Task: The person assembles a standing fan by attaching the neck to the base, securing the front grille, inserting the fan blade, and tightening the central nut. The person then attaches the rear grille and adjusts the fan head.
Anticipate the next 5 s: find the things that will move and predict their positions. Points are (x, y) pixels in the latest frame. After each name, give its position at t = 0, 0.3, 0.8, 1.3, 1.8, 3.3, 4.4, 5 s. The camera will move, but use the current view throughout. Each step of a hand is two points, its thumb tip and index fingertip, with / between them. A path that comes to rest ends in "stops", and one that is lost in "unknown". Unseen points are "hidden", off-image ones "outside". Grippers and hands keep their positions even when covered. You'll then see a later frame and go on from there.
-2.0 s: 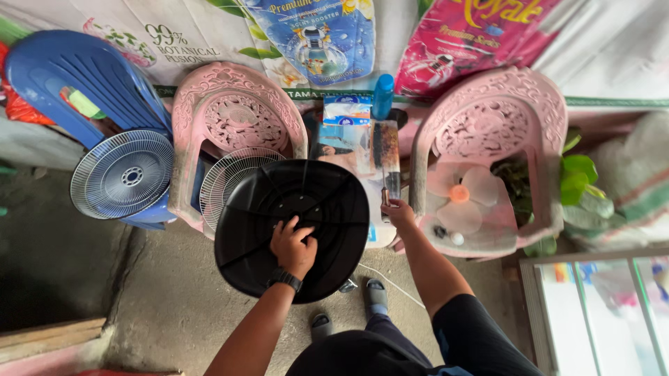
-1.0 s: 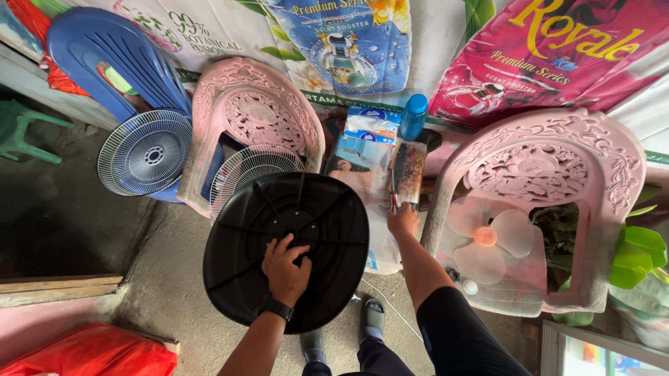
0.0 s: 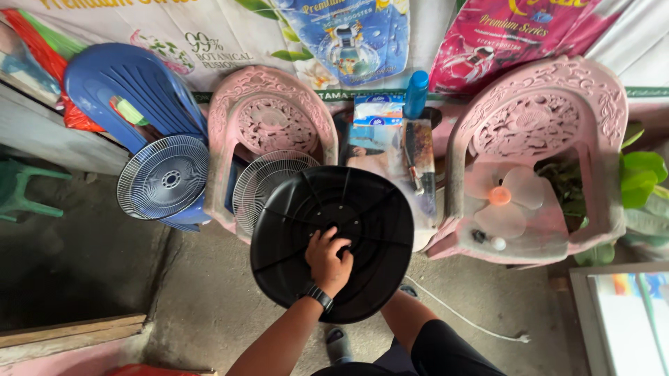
black fan stand with motor: (332, 242) (344, 251) (383, 236) (369, 251) (364, 281) (298, 262) (296, 260) (309, 252)
left hand: (346, 252)/(347, 243) (339, 287)/(341, 273) (324, 324)/(329, 324) (257, 276)/(276, 273) (256, 287)/(261, 279) (297, 261)/(293, 238) (294, 242)/(294, 212) (307, 223)/(303, 210)
right hand: (358, 247)/(354, 244) (352, 245)/(356, 239) (387, 216)/(396, 215) (422, 238)/(403, 229) (442, 275)/(415, 258) (305, 292)/(307, 279) (300, 294)/(301, 277) (307, 281)/(312, 264)

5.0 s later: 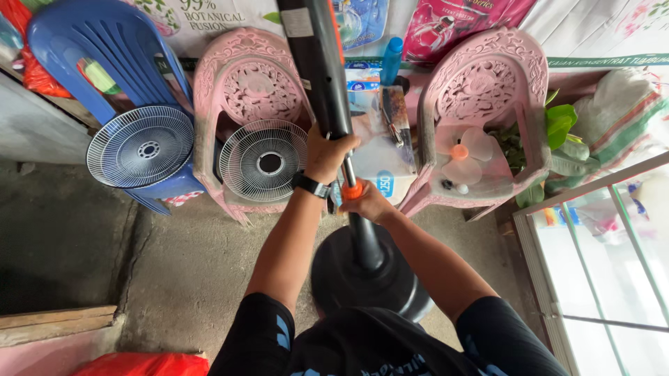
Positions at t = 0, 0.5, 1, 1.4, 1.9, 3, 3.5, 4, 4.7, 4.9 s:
black fan stand with motor: (348, 172) (345, 162) (349, 179) (348, 178) (346, 185) (343, 185) (342, 187) (341, 198) (347, 194) (350, 191)
left hand: (356, 136)/(349, 127) (364, 135)/(349, 121) (367, 150)/(360, 138) (360, 140)/(344, 124) (357, 156)/(353, 143) (348, 156)/(343, 151) (349, 160)/(341, 152) (350, 168)/(347, 163) (356, 162)/(351, 158) (367, 159)/(359, 148)
right hand: (341, 207)/(343, 192) (333, 192)/(337, 185) (338, 221)/(338, 209) (341, 199)/(346, 190) (341, 223)/(342, 212) (340, 213)/(346, 203) (341, 214)/(348, 207) (345, 244)/(343, 231) (347, 236)/(346, 223) (345, 238)/(345, 226)

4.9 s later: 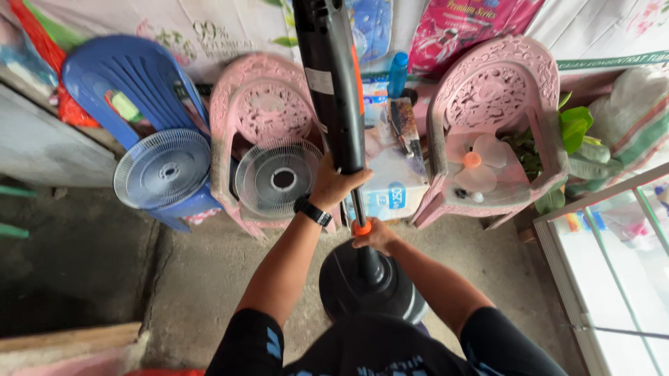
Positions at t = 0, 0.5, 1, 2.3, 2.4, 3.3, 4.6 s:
black fan stand with motor: (356, 203) (366, 182) (362, 199) (372, 202) (372, 201) (445, 212) (373, 225)
left hand: (371, 172)/(363, 161) (382, 191)/(371, 169) (373, 171)/(366, 160) (387, 206)/(385, 186) (385, 215)/(385, 196) (331, 228)/(290, 226) (307, 236)/(296, 231)
right hand: (353, 249)/(354, 237) (360, 235)/(360, 224) (357, 240)/(361, 232) (369, 246)/(374, 226) (387, 229)/(389, 191) (455, 184)/(471, 151) (361, 228)/(374, 219)

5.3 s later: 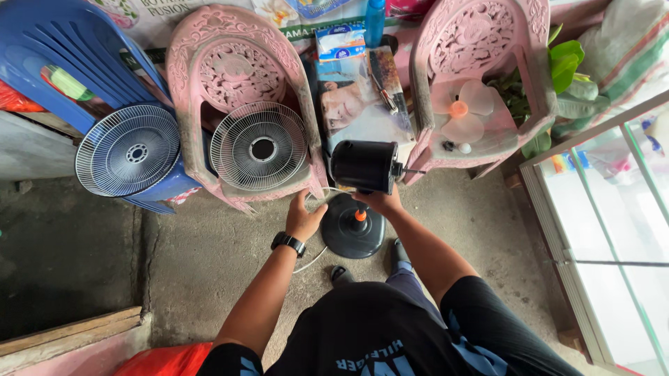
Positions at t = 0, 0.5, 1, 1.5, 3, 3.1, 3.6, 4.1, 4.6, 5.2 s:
black fan stand with motor: (362, 193) (368, 196) (372, 189) (370, 192) (396, 191) (396, 190) (387, 194) (379, 197) stops
left hand: (325, 206)/(307, 187) (362, 197)/(344, 157) (380, 181)/(351, 146) (374, 175)/(334, 158) (419, 184)/(399, 143) (422, 183)/(404, 143) (413, 181)/(405, 156) (392, 248)/(389, 243) (362, 264)/(363, 258) (257, 254)/(250, 250)
right hand: (354, 197)/(361, 186) (360, 199)/(365, 180) (368, 196)/(368, 175) (369, 200)/(371, 188) (394, 190)/(385, 171) (395, 189)/(387, 171) (392, 196)/(386, 183) (402, 239)/(402, 237) (320, 303)/(317, 300) (281, 247)/(284, 239)

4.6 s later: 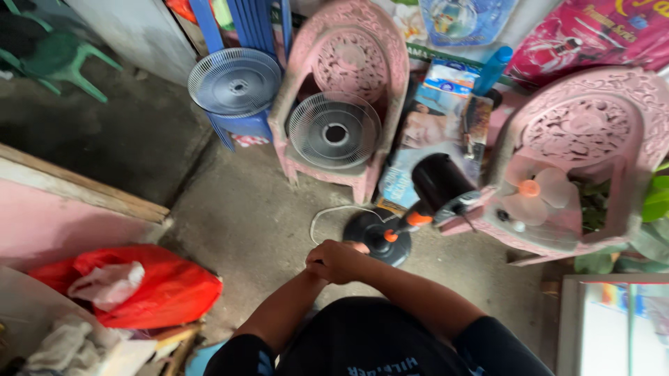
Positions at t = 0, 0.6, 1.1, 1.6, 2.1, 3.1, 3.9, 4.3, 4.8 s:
white rear grille with large center hole: (334, 133) (334, 133) (334, 133) (334, 135) (335, 137) (337, 118) (332, 134) (325, 129) (325, 128)
left hand: (363, 262)/(367, 259) (282, 204)/(280, 198) (297, 172)/(295, 165) (306, 149)/(303, 146) (308, 158)/(305, 153) (293, 172)/(290, 167) (269, 184)/(263, 177) (282, 164)/(277, 159) (277, 151)/(273, 147)
right hand: (310, 267)/(308, 265) (304, 211)/(310, 208) (317, 174)/(328, 165) (338, 157)/(343, 167) (346, 154)/(346, 160) (344, 155)/(346, 154) (337, 167)/(338, 167) (324, 146)/(324, 149) (324, 141)/(328, 152)

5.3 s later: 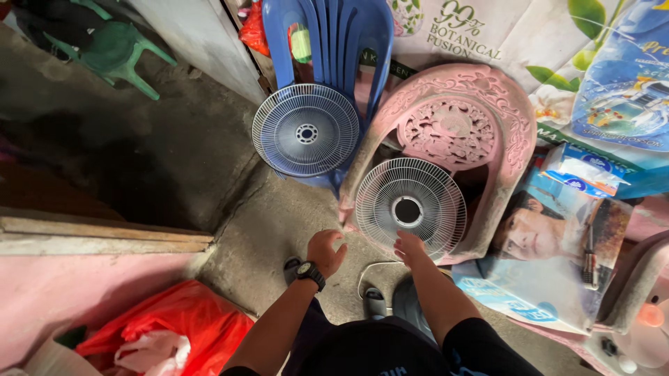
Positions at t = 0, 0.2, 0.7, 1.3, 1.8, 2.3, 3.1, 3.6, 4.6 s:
black-rimmed front grille: (306, 132) (306, 132) (306, 132) (309, 124) (312, 115) (382, 129) (509, 307) outside outside
left hand: (345, 245)/(340, 236) (332, 235)/(328, 226) (276, 198)/(273, 190) (256, 200)/(254, 193) (244, 155)/(250, 147) (287, 166)/(298, 161) (344, 280)/(361, 265) (377, 340)/(398, 326) outside
right hand: (395, 226)/(396, 229) (375, 207)/(375, 210) (324, 165)/(325, 175) (319, 163)/(315, 168) (343, 188)/(344, 179) (407, 230)/(411, 219) outside outside outside

